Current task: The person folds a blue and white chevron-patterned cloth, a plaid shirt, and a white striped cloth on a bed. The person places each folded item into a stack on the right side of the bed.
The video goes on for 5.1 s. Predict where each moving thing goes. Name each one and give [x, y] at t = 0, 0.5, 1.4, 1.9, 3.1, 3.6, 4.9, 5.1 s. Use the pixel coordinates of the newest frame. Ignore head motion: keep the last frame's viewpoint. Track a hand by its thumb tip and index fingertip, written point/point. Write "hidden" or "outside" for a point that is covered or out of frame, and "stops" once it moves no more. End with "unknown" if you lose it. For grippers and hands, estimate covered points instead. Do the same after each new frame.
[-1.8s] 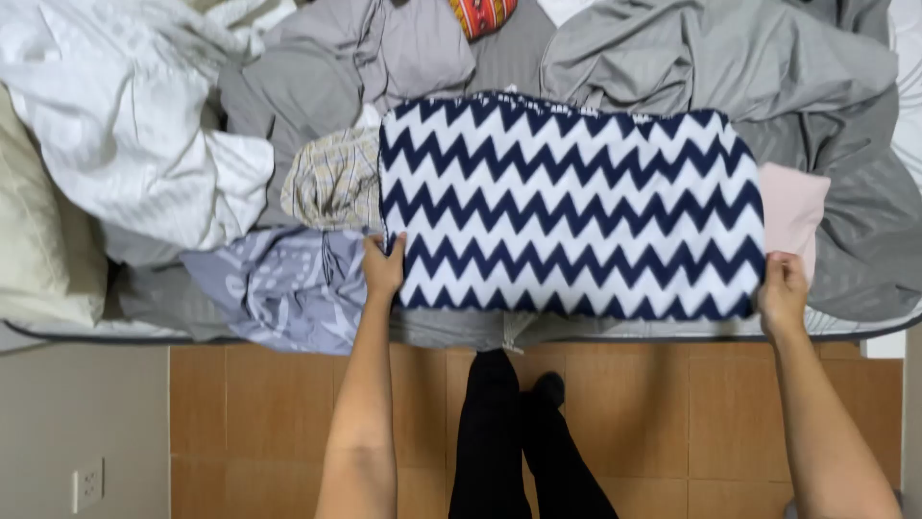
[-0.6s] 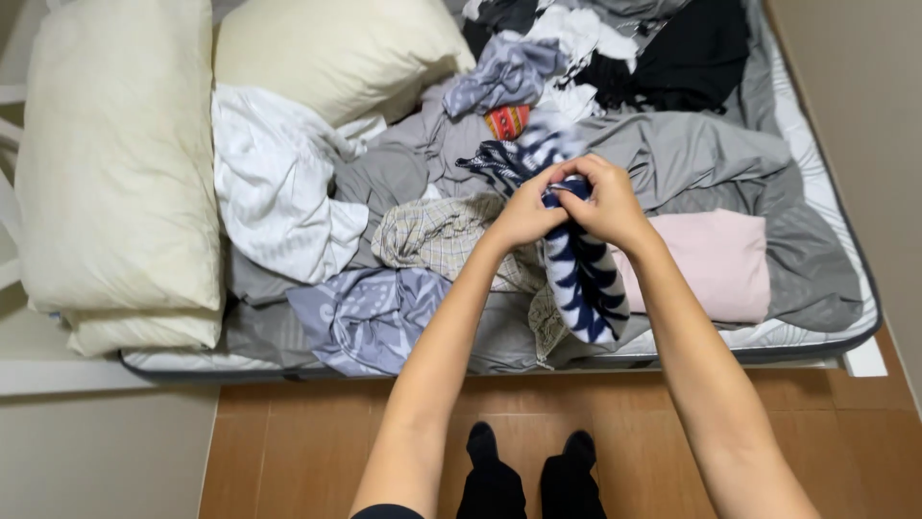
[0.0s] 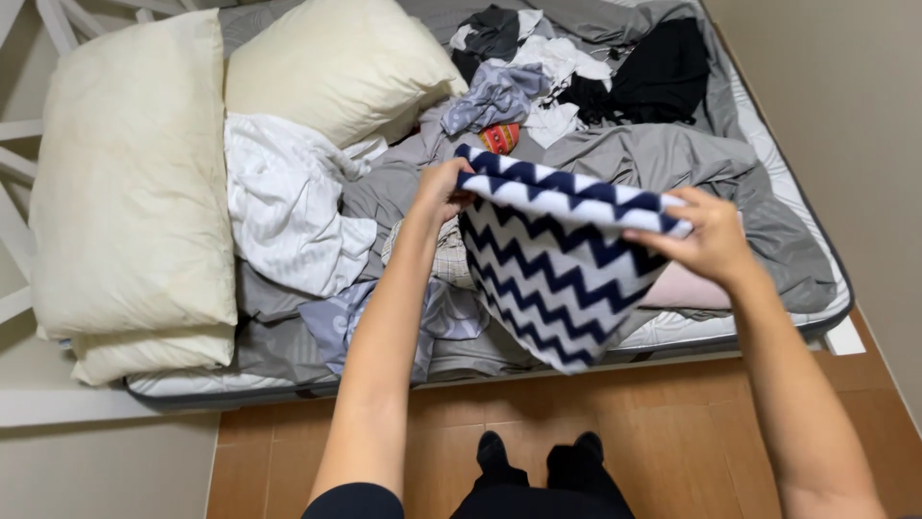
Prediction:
blue and white chevron cloth: [562, 257] [568, 108] [540, 242] [549, 253] [546, 265] stops
left hand: [469, 166]/[466, 167] [475, 94]/[471, 81] [545, 240]/[543, 218] [484, 265]/[509, 241] [508, 189]/[509, 191] [517, 205]/[505, 207] [481, 290]/[493, 262] [488, 282]/[500, 257]
right hand: [633, 236]/[645, 211] [647, 124]/[678, 70] [552, 239]/[558, 214] [607, 274]/[595, 251] [559, 254]/[565, 254] [569, 223]/[588, 200] [611, 296]/[595, 269] [618, 301]/[591, 276]

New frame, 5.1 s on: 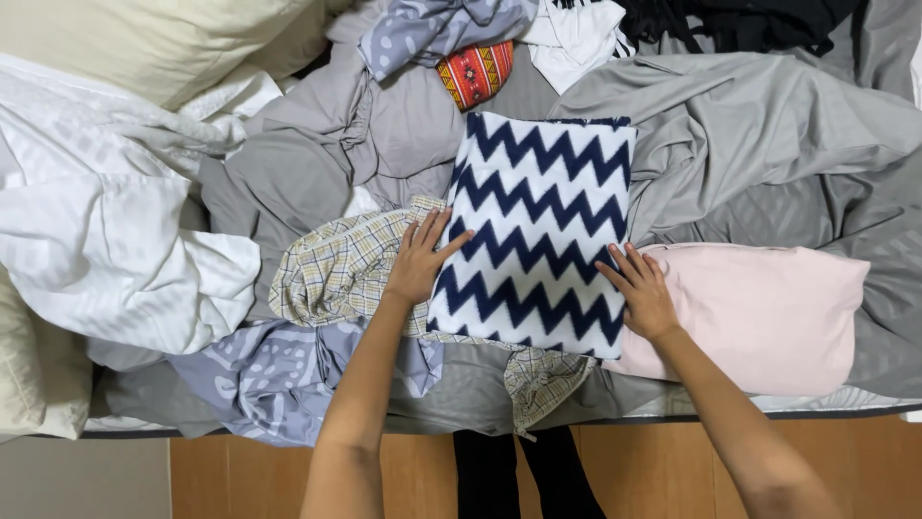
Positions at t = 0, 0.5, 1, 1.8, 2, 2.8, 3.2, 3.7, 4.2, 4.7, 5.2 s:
blue and white chevron cloth: [537, 236] [557, 143] [535, 162] [527, 157] [529, 157] [568, 173] [846, 336] [872, 341] [815, 306] [799, 384] [799, 384]
beige plaid shirt: [367, 274] [367, 274] [367, 274] [367, 274] [367, 274] [367, 274] [367, 274] [367, 274] [367, 274] [367, 274] [485, 338]
left hand: [448, 263]/[468, 228] [466, 168]/[460, 178] [453, 168]/[445, 170] [524, 172]/[501, 131] [509, 162]/[502, 131] [489, 176]/[475, 177] [656, 261]/[641, 253] [746, 364]/[769, 277] [728, 367]/[734, 279] [604, 281]/[585, 250] [499, 310]/[479, 242]
right hand: [630, 295]/[599, 259] [639, 179]/[628, 184] [613, 188]/[631, 188] [536, 192]/[546, 154] [544, 183]/[550, 153] [621, 193]/[630, 189] [866, 342]/[868, 299] [797, 323]/[815, 281] [724, 331]/[767, 277] [687, 294]/[706, 268] [501, 271]/[505, 248]

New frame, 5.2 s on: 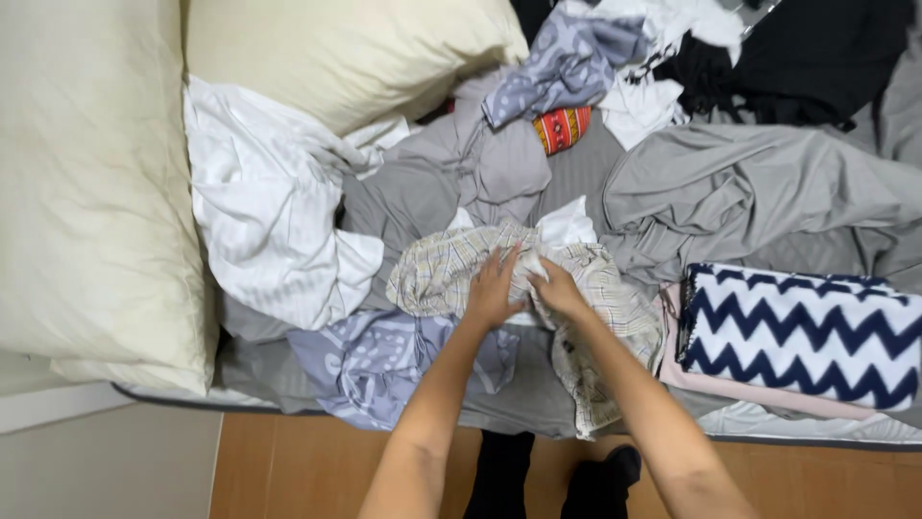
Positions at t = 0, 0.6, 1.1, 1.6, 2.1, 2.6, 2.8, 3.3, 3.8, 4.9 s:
beige plaid shirt: [526, 288] [609, 231] outside [554, 172] [596, 158] [528, 157] [510, 162] [512, 196] [519, 264] [562, 260]
left hand: [526, 306]/[516, 245] [538, 255]/[530, 217] outside [424, 222]/[412, 218] [361, 137]/[370, 136] [436, 137]/[384, 107] [463, 215]/[417, 212] [403, 238]/[413, 241] [379, 227]/[393, 229] [437, 354]/[421, 355]
right hand: [529, 277]/[533, 260] [726, 176]/[727, 159] outside [777, 166]/[782, 145] outside [678, 142]/[709, 131] [656, 213]/[657, 215] [679, 236]/[675, 241] [719, 233]/[708, 226] [712, 363]/[727, 363]

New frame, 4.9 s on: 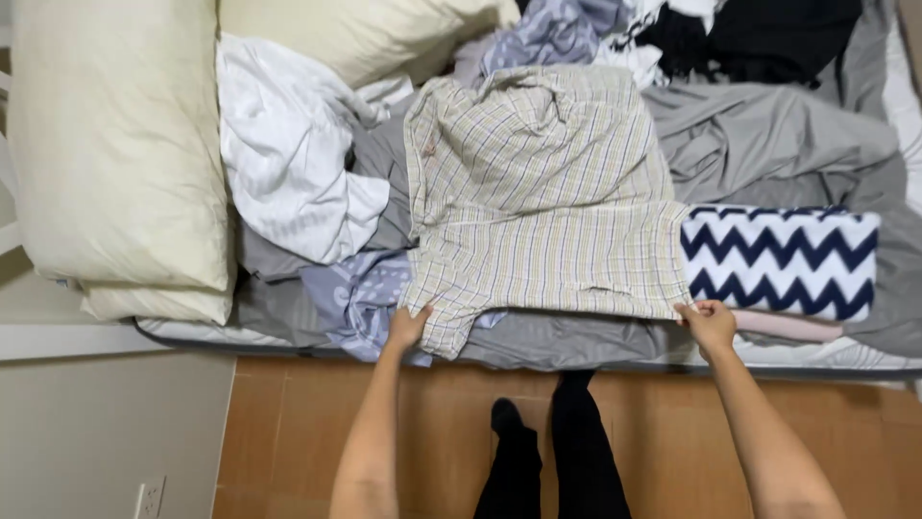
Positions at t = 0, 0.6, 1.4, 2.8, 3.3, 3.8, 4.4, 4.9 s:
beige plaid shirt: [540, 213] [551, 205] [543, 213] [531, 238] [523, 230] [510, 210] [507, 221] [514, 254]
left hand: [430, 306]/[416, 310] [457, 274]/[478, 278] [456, 280]/[437, 303] [454, 154]/[453, 146] [483, 161]/[478, 161] [413, 105]/[405, 87] [379, 152]/[379, 142] [399, 207]/[377, 216]
right hand: [676, 305]/[690, 306] [478, 325]/[482, 306] [614, 293]/[611, 290] [532, 185]/[530, 180] [522, 165]/[520, 153] [561, 144]/[569, 127] [671, 150]/[670, 128] [636, 225]/[641, 217]

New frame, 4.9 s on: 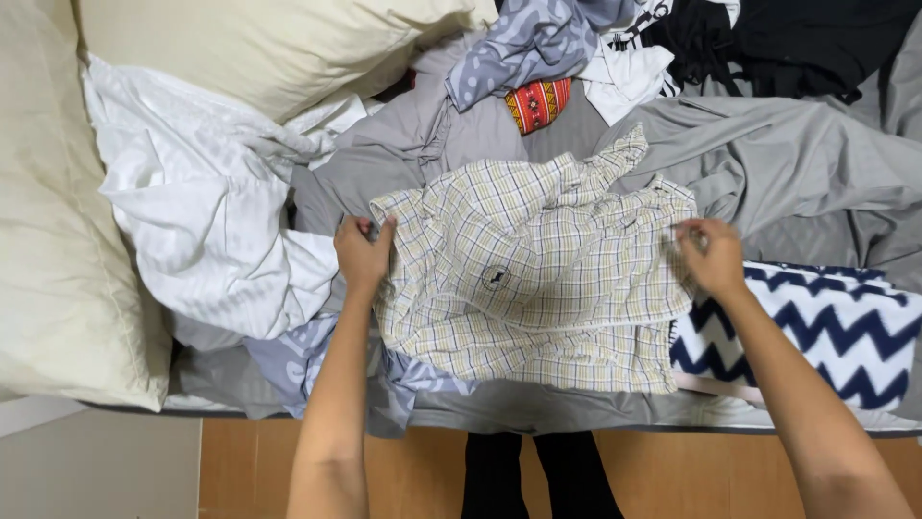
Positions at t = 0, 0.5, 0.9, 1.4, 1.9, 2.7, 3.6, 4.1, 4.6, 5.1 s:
beige plaid shirt: [533, 274] [529, 277] [564, 282] [563, 280] [556, 279] [536, 285] [537, 292] [530, 281] [512, 288] [541, 279]
left hand: [393, 220]/[368, 230] [327, 222]/[320, 235] [533, 259]/[540, 255] [506, 228]/[491, 207] [424, 197]/[463, 188] [467, 388]/[468, 342] [389, 363]/[396, 354] [370, 318]/[369, 322] [358, 308]/[342, 305] [497, 370]/[509, 331]
right hand: [680, 235]/[686, 224] [735, 232]/[740, 228] [602, 178]/[604, 193] [783, 112]/[760, 54] [670, 288]/[663, 281] [575, 401]/[573, 360] [695, 396]/[685, 383] [706, 300]/[711, 295] [644, 293]/[651, 293] [562, 340]/[571, 318]

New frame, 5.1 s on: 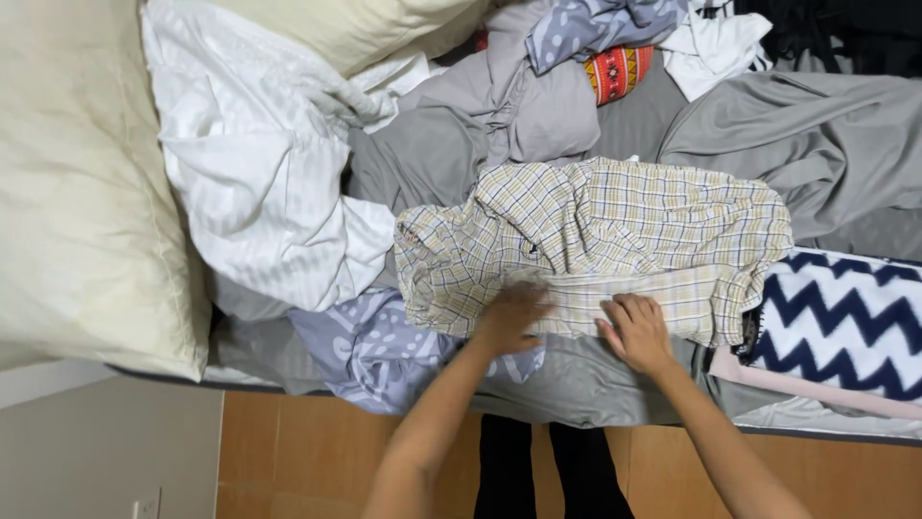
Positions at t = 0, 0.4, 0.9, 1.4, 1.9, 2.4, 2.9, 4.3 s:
beige plaid shirt: [591, 252] [574, 263] [561, 283] [550, 287] [552, 281] [527, 278] [523, 275] [634, 258]
left hand: [539, 343]/[555, 304] [499, 290]/[486, 279] [493, 218]/[496, 191] [453, 251]/[460, 245] [447, 259]/[457, 233] [387, 246]/[384, 216] [521, 275]/[501, 231] [566, 275]/[545, 222]
right hand: [609, 316]/[619, 294] [668, 304]/[679, 273] [685, 226]/[678, 195] [699, 268]/[700, 260] [641, 269]/[637, 246] [656, 284]/[681, 251] [702, 262]/[713, 259] [795, 265]/[802, 244]

